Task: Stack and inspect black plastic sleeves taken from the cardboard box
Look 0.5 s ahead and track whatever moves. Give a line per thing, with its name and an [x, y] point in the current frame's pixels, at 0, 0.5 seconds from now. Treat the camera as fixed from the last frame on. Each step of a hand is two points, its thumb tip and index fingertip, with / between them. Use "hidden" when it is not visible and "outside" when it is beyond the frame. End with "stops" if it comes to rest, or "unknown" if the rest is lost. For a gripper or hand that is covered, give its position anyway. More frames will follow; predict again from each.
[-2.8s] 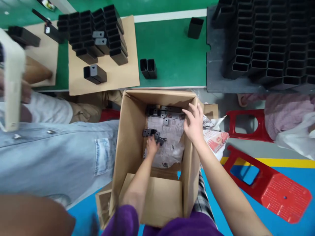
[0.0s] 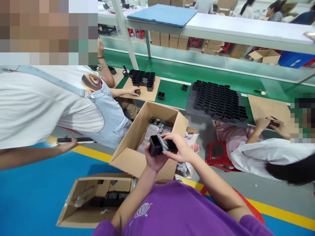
bunch of black plastic sleeves: [163, 145] [158, 141]
right hand: [162, 154]/[162, 141] [159, 150]/[156, 145]

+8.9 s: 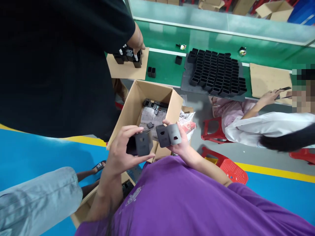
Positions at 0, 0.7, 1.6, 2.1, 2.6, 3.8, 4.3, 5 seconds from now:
bunch of black plastic sleeves: [168, 134] [175, 140] [191, 196] outside outside outside outside outside
pair of black plastic sleeves: [140, 143] [152, 146] [178, 201] outside outside outside outside outside
left hand: [154, 152]/[143, 129] [163, 154]/[153, 136] [196, 208]/[178, 186] outside outside outside outside outside
right hand: [173, 121]/[161, 123] [182, 123]/[164, 128] [178, 182]/[172, 185] unknown

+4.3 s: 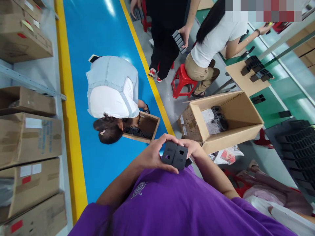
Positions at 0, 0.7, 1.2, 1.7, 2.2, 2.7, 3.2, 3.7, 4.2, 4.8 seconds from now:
bunch of black plastic sleeves: [188, 162] [183, 165] [185, 168] [185, 167] [183, 165] [177, 156] [170, 168] [166, 175] [167, 171] [167, 169]
pair of black plastic sleeves: [174, 155] [170, 148] [170, 149] [169, 148] [168, 146] [165, 139] [147, 136] [142, 135] [140, 132] [136, 129]
left hand: [179, 177]/[176, 143] [177, 167]/[170, 139] [175, 171]/[171, 141] [175, 171]/[170, 140] [174, 165]/[172, 137] [172, 150]/[166, 133] [152, 136]/[148, 133] [143, 131]/[140, 131] [140, 131]/[137, 131] [135, 129]/[133, 130]
right hand: [187, 160]/[170, 152] [177, 157]/[168, 151] [176, 159]/[169, 155] [175, 158]/[168, 155] [174, 154]/[167, 153] [170, 143]/[167, 148] unknown

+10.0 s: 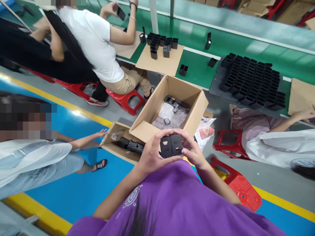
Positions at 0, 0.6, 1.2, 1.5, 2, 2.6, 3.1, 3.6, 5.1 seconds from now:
bunch of black plastic sleeves: [171, 146] [166, 151] [170, 153] [172, 151] [172, 149] [173, 148] [173, 146] [164, 141] [169, 145]
left hand: [182, 157]/[171, 132] [179, 163]/[166, 135] [183, 167]/[169, 136] [184, 167]/[170, 133] [186, 166]/[171, 131] [188, 167]/[172, 129] [181, 180]/[163, 129] [153, 130]/[160, 128] [160, 132]/[172, 125]
right hand: [182, 150]/[172, 132] [178, 155]/[168, 136] [186, 160]/[172, 137] [187, 143]/[170, 131] [182, 141]/[168, 136] [182, 139]/[169, 136] [184, 137]/[167, 132] [157, 156]/[158, 132] [169, 169]/[176, 134]

